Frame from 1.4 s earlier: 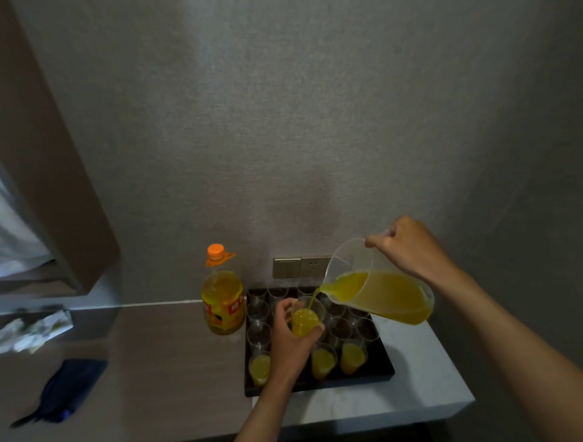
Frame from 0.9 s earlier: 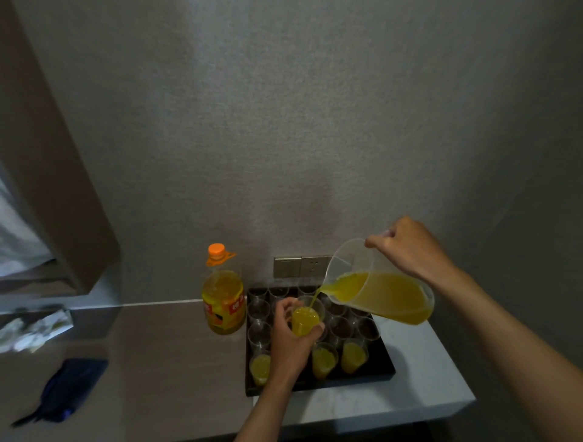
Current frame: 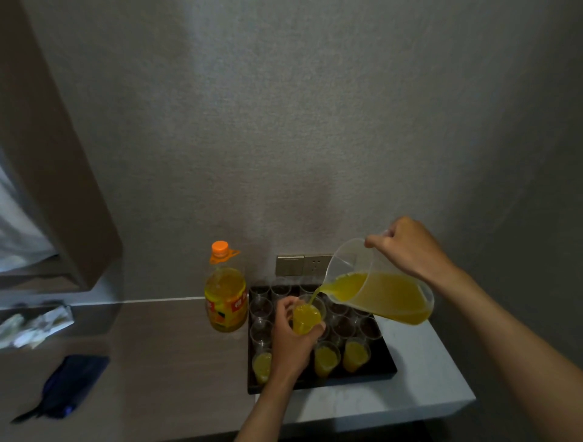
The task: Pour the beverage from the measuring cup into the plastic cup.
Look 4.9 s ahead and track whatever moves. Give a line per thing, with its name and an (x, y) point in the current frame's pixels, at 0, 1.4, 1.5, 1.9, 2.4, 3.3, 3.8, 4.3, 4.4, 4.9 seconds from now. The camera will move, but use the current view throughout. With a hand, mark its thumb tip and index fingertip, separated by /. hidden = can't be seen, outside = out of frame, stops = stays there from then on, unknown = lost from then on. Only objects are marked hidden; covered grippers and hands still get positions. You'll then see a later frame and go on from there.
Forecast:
clear measuring jug: (375, 284) (364, 285) (363, 285) (365, 287) (387, 283) (453, 288) (473, 293) (472, 292) (473, 291) (468, 287)
small clear plastic cup: (308, 315) (308, 311) (308, 311) (312, 310) (331, 307) (386, 327) (391, 344) (386, 355) stops
left hand: (324, 326)/(302, 303) (326, 320)/(302, 297) (326, 319)/(302, 297) (329, 319)/(305, 298) (347, 316)/(325, 292) (400, 344)/(392, 318) (404, 360)/(396, 330) (396, 361)/(392, 341) (390, 366)/(391, 341) (385, 362)/(388, 336)
right hand: (364, 239)/(390, 249) (363, 241)/(387, 255) (365, 243)/(389, 257) (382, 248)/(400, 267) (417, 255)/(424, 276) (497, 272)/(486, 297) (510, 276)/(506, 302) (505, 275)/(505, 300) (505, 273)/(504, 298) (498, 272)/(498, 294)

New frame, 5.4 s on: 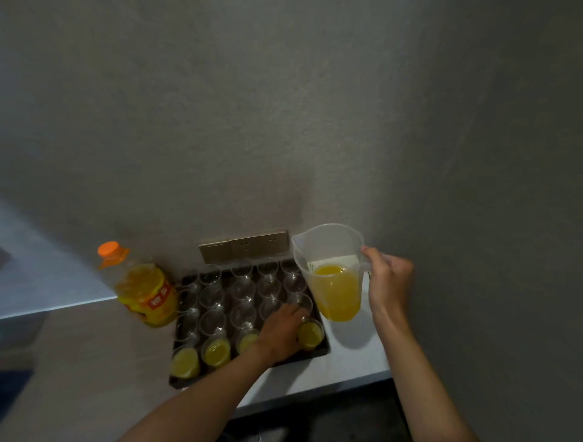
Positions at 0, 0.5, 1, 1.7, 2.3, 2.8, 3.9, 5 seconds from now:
clear measuring jug: (334, 272) (265, 277) (222, 275) (205, 278) (192, 292) (188, 304) (191, 291) (203, 292)
small clear plastic cup: (187, 330) (187, 330) (184, 326) (181, 320) (166, 307) (163, 310) (163, 311) (178, 312)
left hand: (304, 339)/(308, 317) (235, 322)/(229, 309) (201, 330)/(177, 311) (193, 324)/(175, 306) (174, 313)/(146, 292) (173, 319)/(142, 297) (170, 317)/(143, 294) (187, 326)/(161, 301)
right hand: (363, 247)/(369, 274) (294, 249)/(299, 276) (252, 244)/(252, 271) (232, 247)/(230, 273) (223, 253)/(220, 281) (215, 254)/(217, 285) (190, 235)/(205, 255) (193, 239)/(208, 253)

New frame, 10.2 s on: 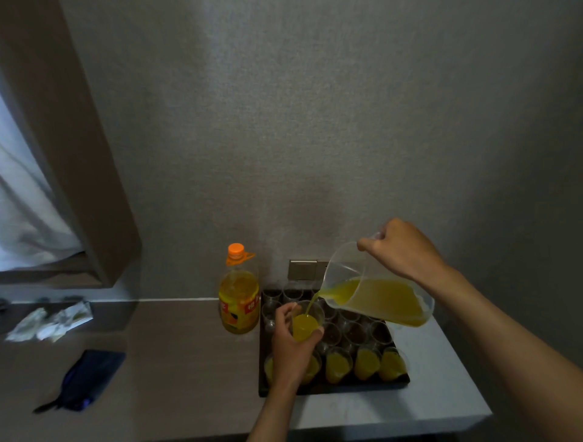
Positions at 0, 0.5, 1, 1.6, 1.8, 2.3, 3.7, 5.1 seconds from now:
clear measuring jug: (376, 287) (374, 285) (376, 284) (378, 284) (380, 284) (381, 288) (372, 305) (336, 299)
small clear plastic cup: (307, 321) (304, 318) (305, 316) (309, 317) (311, 317) (311, 322) (313, 326) (277, 298)
left hand: (321, 333)/(299, 308) (319, 331)/(297, 307) (320, 332)/(298, 308) (322, 333)/(299, 308) (322, 332)/(300, 308) (324, 334)/(302, 309) (326, 335)/(302, 311) (284, 327)/(267, 303)
right hand: (358, 241)/(383, 254) (356, 240)/(381, 251) (357, 241)/(381, 252) (358, 241)/(381, 252) (359, 240)/(383, 251) (358, 243)/(383, 255) (363, 260)/(385, 272) (369, 289)/(363, 312)

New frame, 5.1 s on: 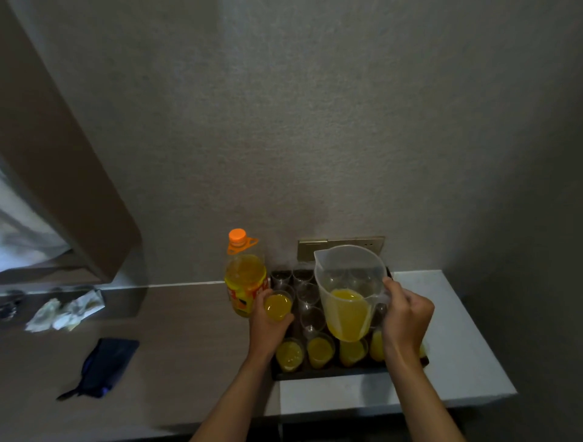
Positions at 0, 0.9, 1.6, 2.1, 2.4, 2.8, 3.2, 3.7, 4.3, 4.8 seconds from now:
clear measuring jug: (349, 292) (358, 287) (367, 285) (377, 288) (384, 288) (396, 287) (393, 290) (384, 296) (382, 299) (387, 289)
small clear plastic cup: (278, 305) (284, 320) (288, 320) (283, 323) stops
small clear plastic cup: (312, 319) (312, 319) (312, 319) (312, 319) (312, 319) (315, 318) (313, 311) (311, 296) (312, 296) (317, 297)
left hand: (293, 316)/(275, 290) (297, 332)/(281, 316) (302, 335)/(286, 313) (308, 323)/(291, 303) (327, 321)/(304, 304) (329, 326)/(302, 310) (329, 324)/(312, 310) (328, 303)/(303, 277) (332, 306)/(306, 283) (339, 308)/(309, 279)
right hand: (387, 279)/(379, 306) (396, 282)/(384, 302) (404, 278)/(393, 300) (414, 280)/(408, 307) (422, 279)/(416, 305) (436, 278)/(427, 302) (432, 281)/(425, 307) (425, 283)/(419, 312) (420, 270)/(434, 307) (415, 245)/(436, 278)

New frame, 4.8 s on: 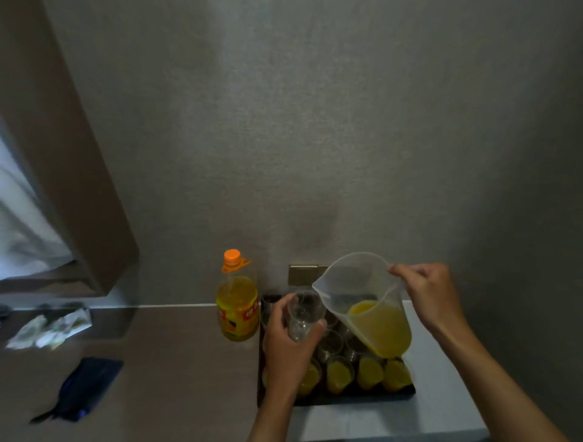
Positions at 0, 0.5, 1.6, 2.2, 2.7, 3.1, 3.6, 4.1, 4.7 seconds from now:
clear measuring jug: (366, 303) (375, 303) (394, 293) (383, 284) (374, 278) (374, 276) (374, 273) stops
small clear plastic cup: (304, 314) (303, 322) (320, 319) (316, 315) (310, 314) (309, 314) (307, 317) stops
left hand: (323, 322)/(297, 295) (322, 330)/(296, 303) (339, 329)/(318, 300) (333, 325)/(312, 297) (327, 321)/(306, 294) (325, 321)/(304, 295) (323, 323)/(302, 299) (323, 324)/(301, 300) (319, 327)/(297, 302)
right hand: (391, 264)/(408, 292) (381, 255)/(408, 278) (375, 246)/(407, 261) (360, 241)/(394, 254) (351, 238)/(380, 252) (351, 237)/(379, 248) (348, 236)/(379, 246) (352, 233)/(380, 244) (353, 233)/(380, 244)

